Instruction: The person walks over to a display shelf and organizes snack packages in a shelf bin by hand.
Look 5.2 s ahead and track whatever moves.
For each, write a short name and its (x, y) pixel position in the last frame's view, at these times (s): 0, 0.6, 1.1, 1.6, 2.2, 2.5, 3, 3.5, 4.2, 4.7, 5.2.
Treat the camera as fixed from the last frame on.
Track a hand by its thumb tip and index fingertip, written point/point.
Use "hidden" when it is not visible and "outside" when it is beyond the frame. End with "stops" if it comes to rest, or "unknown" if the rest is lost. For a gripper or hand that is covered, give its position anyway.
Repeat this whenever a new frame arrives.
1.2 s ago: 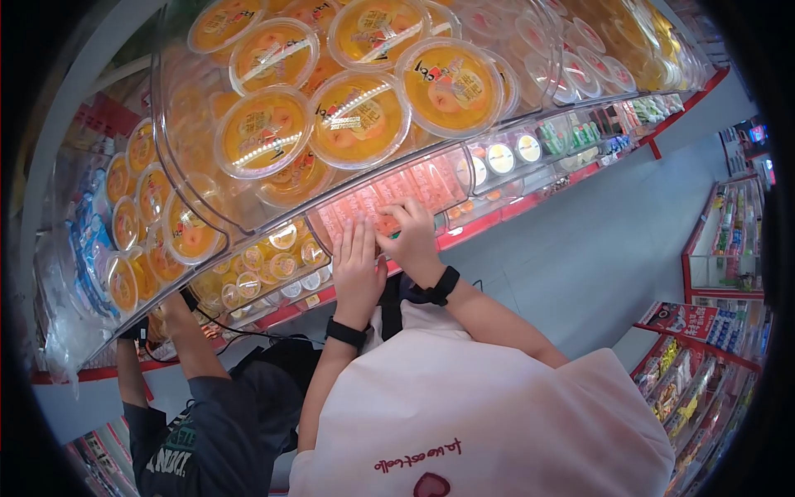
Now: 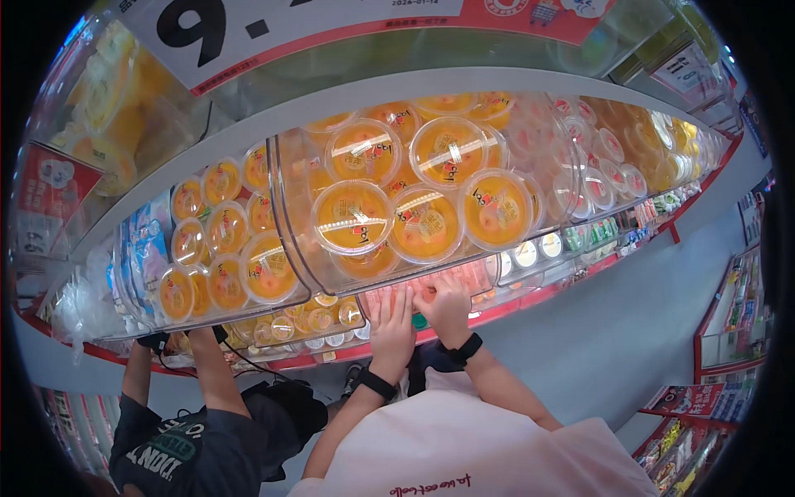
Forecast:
pink snack packet: (422, 292) (426, 290) (428, 294) (431, 295) (438, 285) (436, 287) (433, 292) (445, 292) (462, 284) (465, 284) (452, 287)
left hand: (408, 320)/(409, 291) (408, 317)/(406, 287) (414, 320)/(409, 285) (413, 315)/(408, 286) (417, 311)/(412, 282) (420, 310)/(412, 278) (417, 322)/(412, 291) (418, 322)/(410, 296) (405, 347)/(383, 324) (404, 336)/(380, 310) (405, 335)/(378, 314)
right hand: (418, 293)/(429, 294) (421, 291)/(431, 288) (421, 294)/(430, 289) (421, 292)/(432, 294) (433, 293)/(436, 273) (447, 277)/(440, 269) (435, 298)/(431, 286) (454, 313)/(446, 300) (476, 309)/(468, 290) (476, 303)/(473, 282) (452, 292)/(454, 286)

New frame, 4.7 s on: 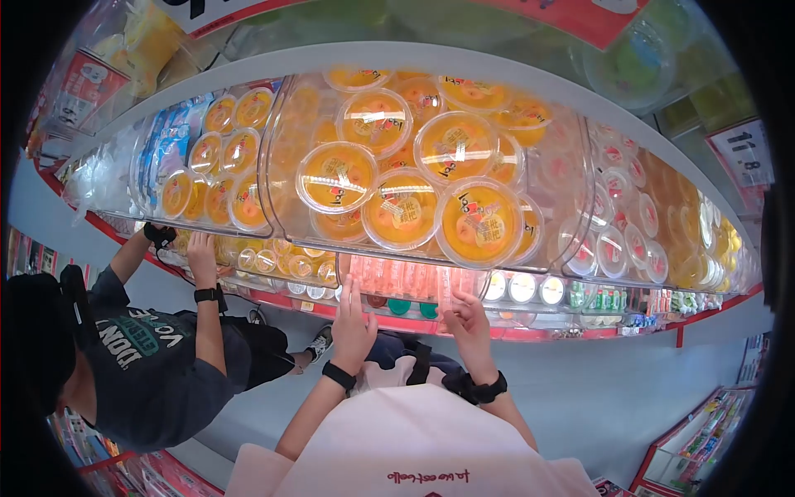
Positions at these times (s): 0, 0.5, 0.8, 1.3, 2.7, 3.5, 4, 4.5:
left hand: (370, 314)/(356, 280) (370, 313)/(352, 283) (372, 313)/(356, 281) (373, 308)/(357, 272) (372, 311)/(356, 276) (380, 320)/(357, 286) (378, 326)/(355, 295) (377, 331)/(363, 298)
right hand: (446, 312)/(454, 291) (430, 292)/(436, 288) (429, 298)/(439, 289) (424, 302)/(436, 287) (430, 301)/(437, 285) (434, 304)/(436, 293) (435, 312)/(437, 299) (432, 318)/(433, 305)

